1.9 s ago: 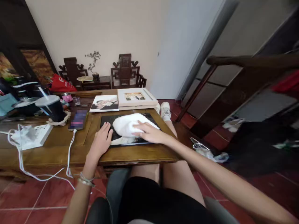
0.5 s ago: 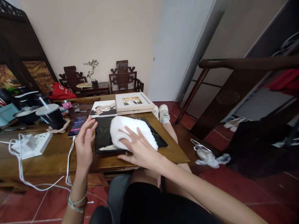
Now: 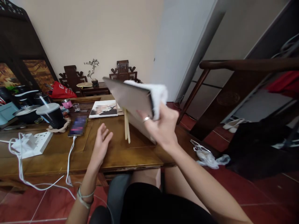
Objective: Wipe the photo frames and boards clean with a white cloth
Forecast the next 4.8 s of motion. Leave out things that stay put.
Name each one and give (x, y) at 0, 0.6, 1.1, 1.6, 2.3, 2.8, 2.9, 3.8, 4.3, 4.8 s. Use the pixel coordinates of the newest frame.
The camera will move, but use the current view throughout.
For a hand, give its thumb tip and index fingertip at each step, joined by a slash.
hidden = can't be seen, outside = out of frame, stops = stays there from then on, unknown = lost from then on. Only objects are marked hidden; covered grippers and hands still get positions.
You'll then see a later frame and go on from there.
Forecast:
white fluffy cloth: (154, 95) (189, 102) (152, 127) (152, 129) (142, 122) (151, 138) (147, 132) (149, 136) (140, 121) (152, 140)
photo board with white back and gold stand: (131, 107) (134, 124) (128, 136) stops
left hand: (110, 132)/(105, 123) (101, 131)/(105, 130) (103, 133)/(105, 133) unknown
right hand: (141, 111)/(140, 107) (182, 104)/(189, 103) (160, 138)/(148, 135) (156, 142)/(144, 139) (146, 132)/(137, 131) (166, 153)/(153, 154) (157, 143)/(146, 144) (165, 146)/(153, 145) (148, 127)/(145, 129) (167, 153)/(155, 153)

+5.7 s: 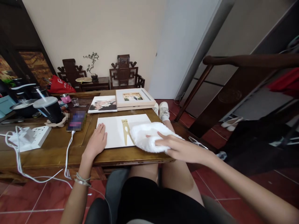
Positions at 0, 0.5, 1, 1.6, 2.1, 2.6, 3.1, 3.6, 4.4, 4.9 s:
white fluffy cloth: (151, 136) (132, 121) (131, 126) (131, 138) (122, 118) (125, 138) (119, 120) (124, 129) (124, 128) (109, 116)
right hand: (167, 150)/(151, 149) (133, 132)/(122, 129) (137, 136)/(125, 137) (140, 153)/(126, 153) (119, 127)/(111, 125) (128, 151)/(115, 152) (118, 130)/(110, 129) (129, 139)/(117, 138) (132, 136)/(122, 139) (101, 124)/(100, 120)

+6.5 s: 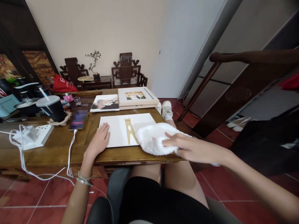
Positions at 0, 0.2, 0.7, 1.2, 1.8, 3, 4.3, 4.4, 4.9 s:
white fluffy cloth: (147, 123) (152, 132) (143, 118) (150, 127) (150, 127) (137, 135) (125, 118) (125, 122) (128, 125)

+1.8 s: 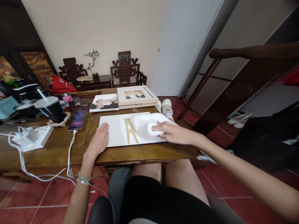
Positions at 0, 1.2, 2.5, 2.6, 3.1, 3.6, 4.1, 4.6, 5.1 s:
white fluffy cloth: (149, 126) (136, 134) (124, 117) (124, 122) (127, 124) (116, 132) (122, 115) (125, 113) (150, 128)
right hand: (160, 135)/(153, 137) (146, 146)/(135, 148) (120, 127)/(113, 125) (121, 133)/(114, 131) (129, 134)/(121, 133) (118, 145)/(109, 147) (119, 121)/(115, 123) (122, 116)/(119, 114) (164, 139)/(155, 142)

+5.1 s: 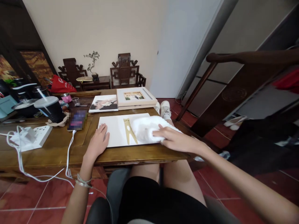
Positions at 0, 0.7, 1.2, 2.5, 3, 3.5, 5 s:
white fluffy cloth: (149, 129) (140, 113) (152, 134) (139, 111) (152, 135) hidden (129, 139)
right hand: (162, 140)/(154, 143) (143, 119)/(141, 121) (169, 148)/(158, 149) (141, 116)/(136, 116) (168, 146)/(159, 149) unknown

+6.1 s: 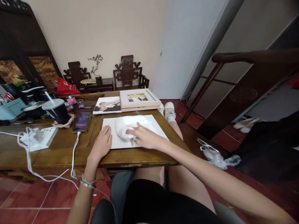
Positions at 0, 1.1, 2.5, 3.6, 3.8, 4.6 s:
white fluffy cloth: (132, 128) (126, 117) (144, 118) (144, 117) (143, 114) (144, 119)
right hand: (136, 137)/(125, 137) (122, 123)/(118, 124) (150, 124)/(148, 126) (147, 121)/(145, 122) (146, 117)/(142, 118) (143, 120)/(139, 121)

